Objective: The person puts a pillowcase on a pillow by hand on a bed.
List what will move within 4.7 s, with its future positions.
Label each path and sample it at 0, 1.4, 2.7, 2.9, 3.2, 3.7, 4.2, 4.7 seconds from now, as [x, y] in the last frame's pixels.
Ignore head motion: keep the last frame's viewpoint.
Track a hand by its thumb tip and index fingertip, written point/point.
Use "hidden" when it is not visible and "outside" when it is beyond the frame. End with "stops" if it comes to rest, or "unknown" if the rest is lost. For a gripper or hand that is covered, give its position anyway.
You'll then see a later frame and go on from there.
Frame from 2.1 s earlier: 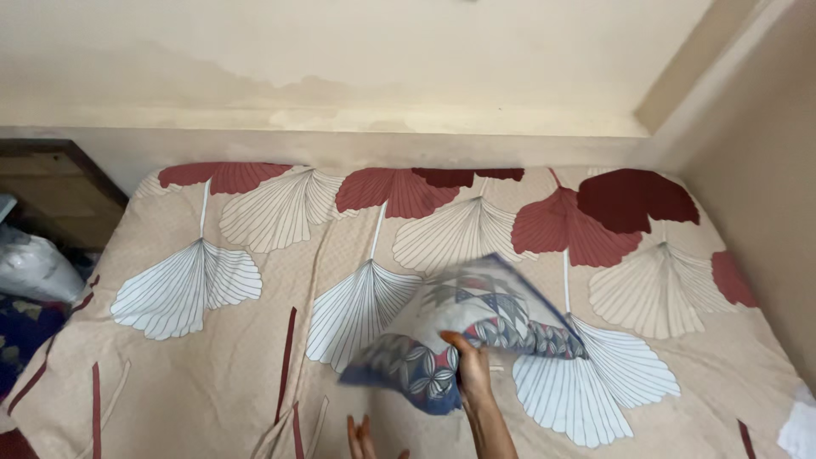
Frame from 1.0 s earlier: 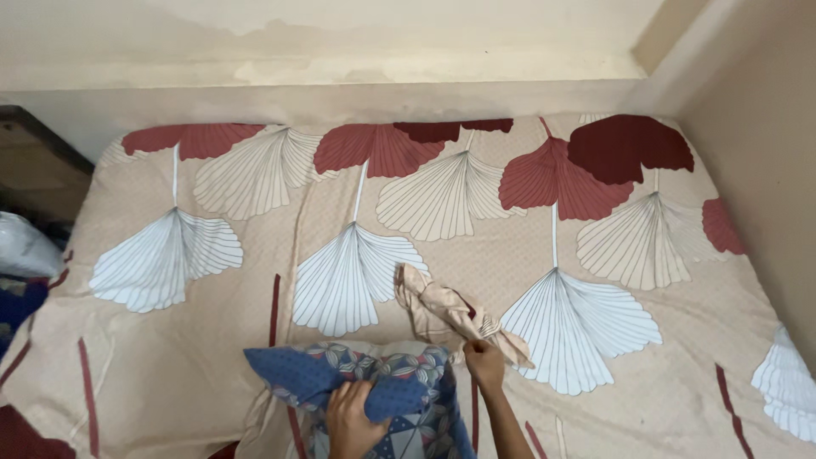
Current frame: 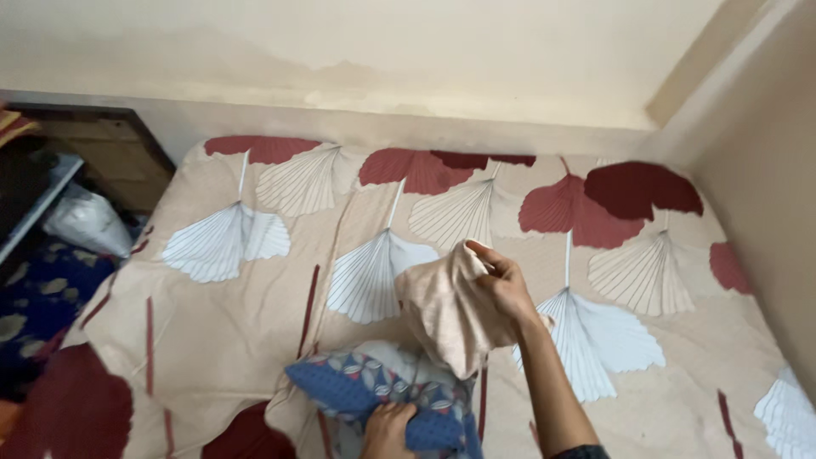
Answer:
blue patterned pillow: [389, 389] outside stops
beige pillowcase: [453, 306] [402, 272] [420, 253] [429, 269] [428, 307] [433, 356] [464, 301] [424, 381]
left hand: [414, 444]/[413, 408] [403, 380]/[395, 362] [414, 318]/[410, 309] [441, 348]/[440, 338] [442, 390]/[437, 379] [414, 341]/[398, 315] [391, 338]/[337, 310] [393, 334]/[411, 342]
right hand: [480, 284]/[470, 244] [416, 368]/[419, 338] [418, 371]/[428, 359] [421, 346]/[432, 330] [435, 318]/[431, 310] [428, 354]/[421, 325] [552, 313]/[489, 261] [437, 334]/[460, 281]

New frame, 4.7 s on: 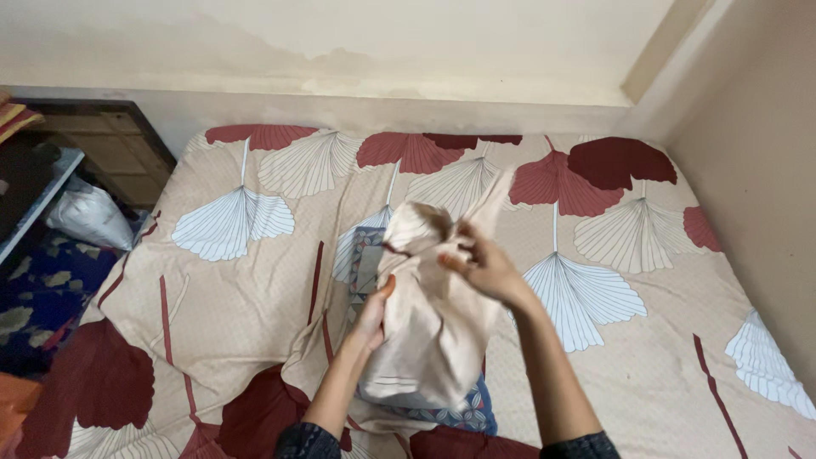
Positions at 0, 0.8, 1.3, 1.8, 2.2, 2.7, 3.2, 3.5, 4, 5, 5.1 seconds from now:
beige pillowcase: [431, 300] [396, 298] [420, 279] [432, 260] [424, 273] [413, 303] [459, 307] [454, 248] [442, 321] [440, 313] [437, 315]
left hand: [398, 280]/[414, 289] [349, 278]/[366, 263] [447, 311]/[372, 272] [365, 275]/[360, 259] [365, 251]/[373, 250] [397, 284]/[410, 284] [406, 328]/[417, 345] [383, 306]/[381, 296] [405, 335]/[409, 338] [416, 330]/[428, 319] [415, 337]/[431, 328]
right hand: [440, 258]/[457, 218] [425, 296]/[437, 282] [452, 243]/[439, 238] [484, 238]/[475, 221] [434, 283]/[428, 251] [423, 297]/[416, 297] [550, 225]/[531, 217] [454, 240]/[456, 244] [409, 365]/[399, 363] [423, 340]/[422, 340] [433, 334]/[430, 332]

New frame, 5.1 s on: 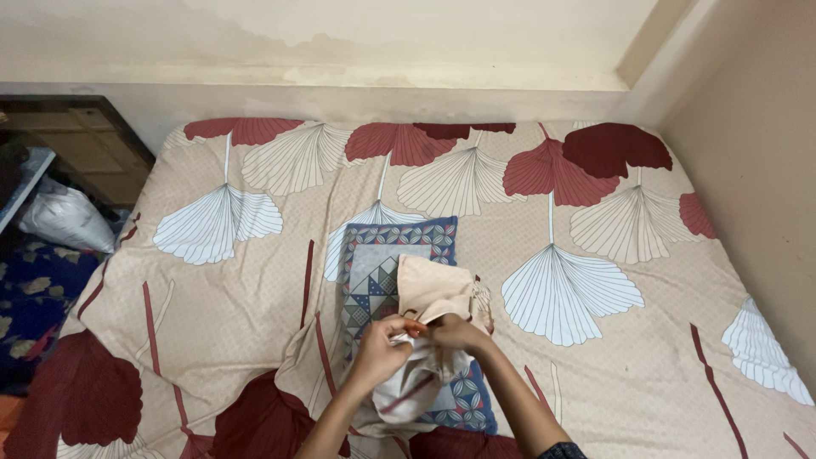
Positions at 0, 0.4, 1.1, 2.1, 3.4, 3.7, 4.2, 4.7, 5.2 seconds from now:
blue patterned pillow: [380, 293] [380, 293] [380, 293] [380, 293] [420, 301] [396, 292] [394, 289] [438, 228] [424, 334]
beige pillowcase: [431, 321] [419, 324] [382, 330] [386, 279] [353, 244] [322, 223] [340, 228] [346, 247] [349, 247]
left hand: [408, 343]/[425, 333] [361, 313]/[362, 294] [301, 301]/[300, 277] [314, 281]/[306, 262] [291, 261]/[281, 251] [272, 253]/[263, 242] [329, 285]/[330, 278] [327, 231]/[333, 240] [389, 302]/[384, 302]
right hand: [427, 335]/[424, 332] [463, 276]/[462, 265] [448, 348]/[439, 331] [433, 274]/[436, 253] [446, 315]/[455, 332] [433, 299]/[468, 307] [433, 298]/[439, 304] [429, 266]/[428, 241] [449, 374]/[437, 357]

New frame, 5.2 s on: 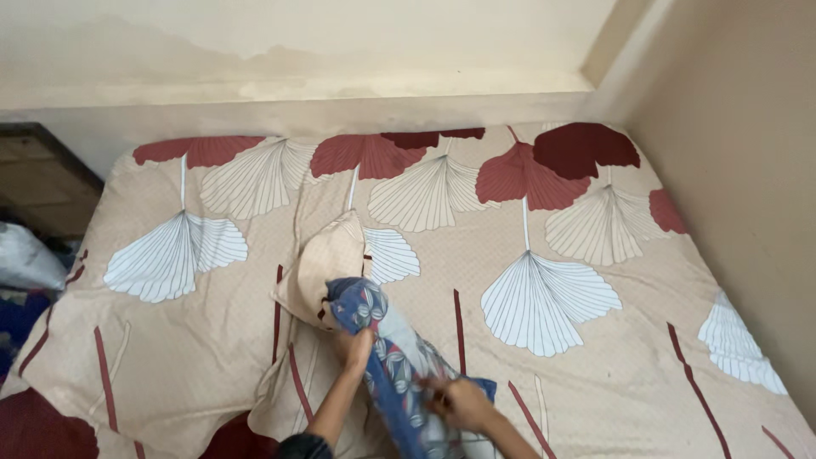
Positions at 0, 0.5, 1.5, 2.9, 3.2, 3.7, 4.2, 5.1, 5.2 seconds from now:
blue patterned pillow: [402, 376] [452, 365] [426, 410] [396, 431] [393, 416] [386, 441] [385, 421] stops
beige pillowcase: [321, 274] [387, 335] [344, 319] [396, 323] [387, 309] [364, 323] [381, 283] [377, 305] [362, 307]
left hand: [367, 330]/[363, 329] [399, 412]/[399, 379] [341, 282]/[347, 256] [406, 325]/[444, 304] [356, 327]/[389, 277] [373, 318]/[382, 280] [348, 286]/[345, 221] [381, 323]/[390, 254] [361, 321]/[363, 249]
right hand: [432, 410]/[419, 391] [466, 293]/[467, 273] [505, 358]/[491, 328] [428, 377]/[401, 331] [440, 355]/[421, 311] [424, 400]/[378, 341] [417, 353]/[401, 315] [417, 362]/[394, 311] [417, 359]/[404, 308]

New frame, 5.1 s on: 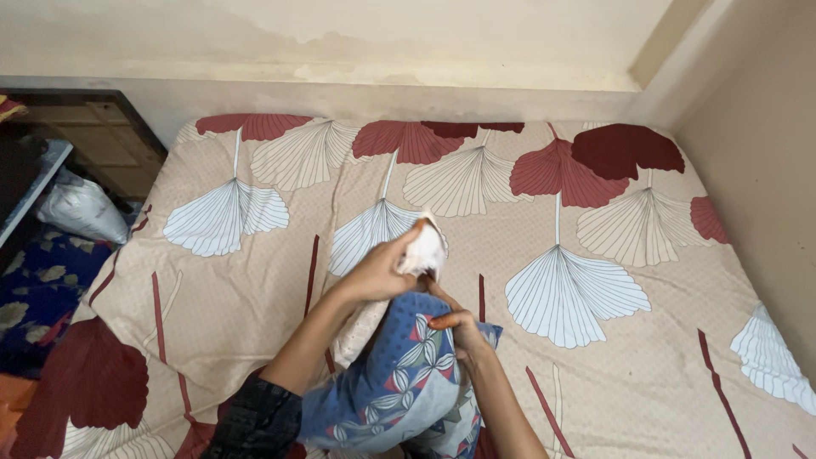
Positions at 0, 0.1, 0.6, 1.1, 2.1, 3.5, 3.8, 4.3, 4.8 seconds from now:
blue patterned pillow: [402, 382] [401, 383] [395, 383] [416, 374] [456, 354] [481, 322] [481, 321] [475, 323] [468, 324]
beige pillowcase: [408, 265] [395, 265] [414, 275] [408, 277] [460, 266] [391, 309] [386, 302] [404, 303] [411, 274]
left hand: [410, 282]/[424, 220] [393, 277]/[399, 214] [381, 323]/[408, 272] [306, 291]/[326, 290] [397, 354]/[388, 341] [376, 283]/[375, 279] [360, 282]/[365, 256] [405, 302]/[391, 282] [425, 283]/[422, 281]
right hand: [440, 325]/[421, 280] [440, 324]/[430, 279] [424, 321]/[410, 296] [501, 305]/[490, 286] [559, 266]/[541, 254] [520, 320]/[537, 289] [513, 320]/[534, 290] [503, 319]/[528, 290] [489, 328]/[499, 289]

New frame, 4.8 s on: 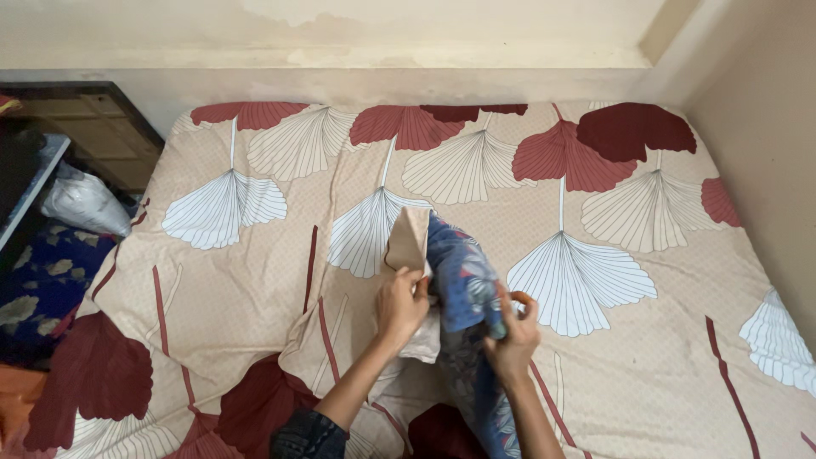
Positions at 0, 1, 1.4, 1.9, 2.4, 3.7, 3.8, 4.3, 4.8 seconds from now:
blue patterned pillow: [469, 319] [466, 398] [461, 367] [461, 409] [455, 394] [420, 371] [415, 361] [480, 382] [476, 388]
beige pillowcase: [411, 268] [407, 284] [434, 249] [413, 283] [419, 296] [371, 306] [359, 306] [421, 266] [425, 280]
left hand: [424, 278]/[422, 275] [451, 332]/[459, 320] [438, 312]/[444, 290] [470, 334]/[481, 328] [386, 300]/[379, 294] [335, 348]/[340, 331] [324, 345]/[326, 329] [409, 302]/[397, 270] [427, 285]/[422, 283]
right hand: [491, 322]/[501, 282] [436, 320]/[442, 318] [454, 297]/[461, 289] [428, 314]/[435, 302] [438, 309]/[445, 293] [441, 304]/[443, 294] [434, 308]/[441, 297] [421, 333]/[439, 313] [416, 341]/[448, 297]

